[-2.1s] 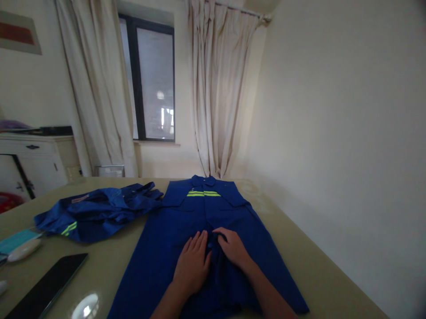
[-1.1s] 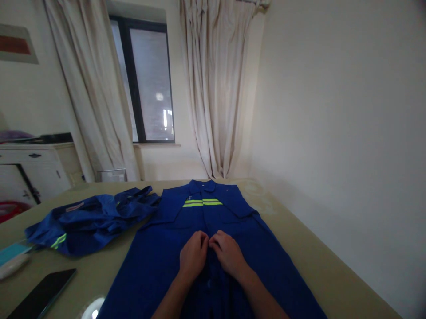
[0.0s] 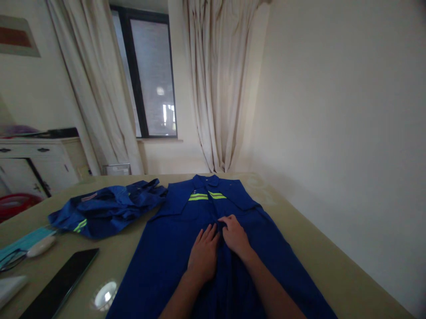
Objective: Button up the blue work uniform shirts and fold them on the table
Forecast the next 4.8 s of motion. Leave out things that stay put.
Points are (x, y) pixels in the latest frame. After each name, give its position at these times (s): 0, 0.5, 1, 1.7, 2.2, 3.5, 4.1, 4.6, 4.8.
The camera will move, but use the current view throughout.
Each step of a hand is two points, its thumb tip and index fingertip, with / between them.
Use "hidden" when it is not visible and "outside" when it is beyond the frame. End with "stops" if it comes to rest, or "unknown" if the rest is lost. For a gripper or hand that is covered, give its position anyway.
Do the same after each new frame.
left hand: (216, 249)/(221, 232) (210, 239)/(216, 241) (210, 223)/(211, 224) (212, 219)/(215, 222) (214, 237)/(219, 227) (207, 217)/(208, 219) (206, 215)/(208, 215) (207, 214)/(210, 218) (209, 215)/(212, 219)
right hand: (226, 226)/(218, 220) (217, 224)/(215, 228) (217, 224)/(214, 227) (216, 222)/(215, 227) (224, 223)/(218, 220) (212, 219)/(211, 222) stops

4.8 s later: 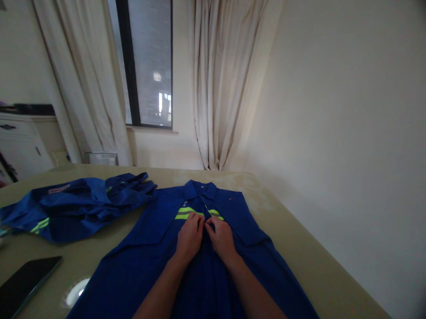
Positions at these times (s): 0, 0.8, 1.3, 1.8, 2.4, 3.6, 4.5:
blue work shirt with reflective chest stripes: (202, 248) (201, 253) (201, 268) (201, 260) (201, 262) (201, 255) (202, 250)
left hand: (202, 218)/(204, 223) (205, 236)/(207, 222) (203, 264)/(207, 245) (202, 215)/(203, 218) (200, 214)/(202, 215) (204, 220)/(208, 214) (218, 290)/(226, 259)
right hand: (207, 221)/(204, 224) (215, 226)/(208, 218) (206, 220)/(205, 221) (207, 218)/(205, 222) (204, 218)/(201, 220) (220, 206)/(217, 205) (209, 200)/(207, 197)

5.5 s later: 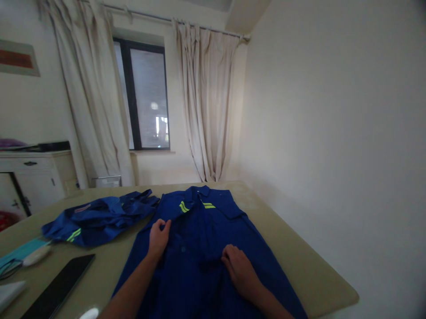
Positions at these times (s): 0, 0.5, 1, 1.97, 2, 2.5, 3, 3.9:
blue work shirt with reflective chest stripes: (202, 244) (200, 248) (207, 265) (158, 234) (152, 226) (136, 231) (137, 231) (163, 240)
left hand: (168, 222)/(167, 228) (199, 255)/(195, 238) (195, 269)/(197, 268) (136, 181)/(137, 172) (132, 183)/(135, 173) (202, 236)/(203, 224) (189, 243)/(189, 230) (197, 227)/(202, 227)
right hand: (224, 257)/(223, 262) (216, 296)/(214, 293) (237, 250)/(240, 232) (231, 244)/(227, 246) (231, 244)/(227, 246) (221, 235)/(221, 238) (218, 228)/(219, 234) (212, 233)/(214, 221)

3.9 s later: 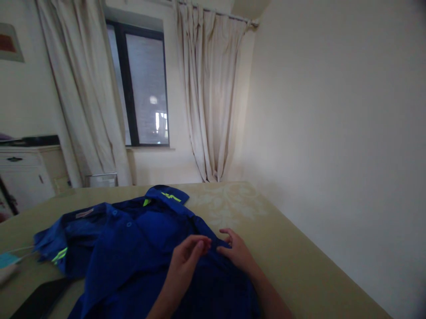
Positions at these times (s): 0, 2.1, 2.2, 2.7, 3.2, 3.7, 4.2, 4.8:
blue work shirt with reflective chest stripes: (156, 261) (220, 271) (222, 270) (214, 262) (201, 244) (210, 242) (210, 233) (209, 243)
right hand: (218, 245)/(219, 230) (248, 211)/(253, 205) (243, 222)/(249, 215) (222, 243)/(226, 229) (212, 209)/(214, 208) (210, 243)/(214, 229) (211, 229)/(213, 220) (234, 305)/(229, 277)

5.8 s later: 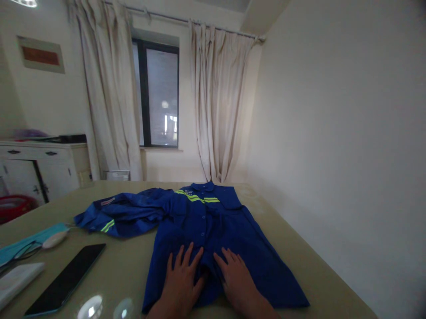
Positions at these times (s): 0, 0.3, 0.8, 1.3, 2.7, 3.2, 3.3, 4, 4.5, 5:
blue work shirt with reflective chest stripes: (210, 234) (208, 223) (207, 219) (205, 220) stops
left hand: (202, 271)/(203, 248) (199, 242)/(197, 229) (192, 229)/(197, 221) (201, 233)/(207, 234) (202, 235)/(205, 237) (202, 235)/(205, 235) (202, 235)/(204, 235) (202, 235)/(204, 234) (200, 234)/(205, 231) (200, 235)/(202, 235)
right hand: (226, 277)/(213, 253) (220, 241)/(213, 231) (218, 221)/(219, 223) (212, 230)/(211, 220) (208, 237)/(204, 233) (206, 233)/(201, 231) (205, 232)/(201, 231) (204, 229)/(201, 230) (203, 231)/(201, 228) (204, 233)/(201, 232)

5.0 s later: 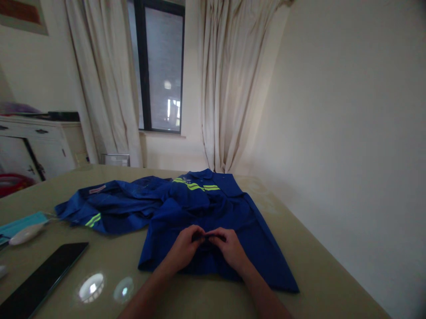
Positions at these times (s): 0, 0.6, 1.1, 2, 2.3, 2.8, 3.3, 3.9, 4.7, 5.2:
blue work shirt with reflective chest stripes: (210, 223) (210, 224) (211, 227) (213, 236) stops
left hand: (203, 238)/(206, 237) (203, 239)/(205, 237) (206, 260)/(205, 254) (213, 252)/(207, 269) (203, 243)/(202, 247) (202, 246)/(206, 248) (200, 234)/(203, 238) (204, 228)/(206, 227) (208, 249)/(210, 250) (197, 242)/(200, 245)
right hand: (209, 237)/(205, 235) (209, 242)/(208, 241) (213, 232)/(212, 250) (216, 239)/(217, 240) (218, 251)/(213, 239) (222, 244)/(217, 243) (209, 243)/(217, 247) (217, 254)/(217, 255) (215, 247)/(222, 246) (227, 230)/(226, 226)

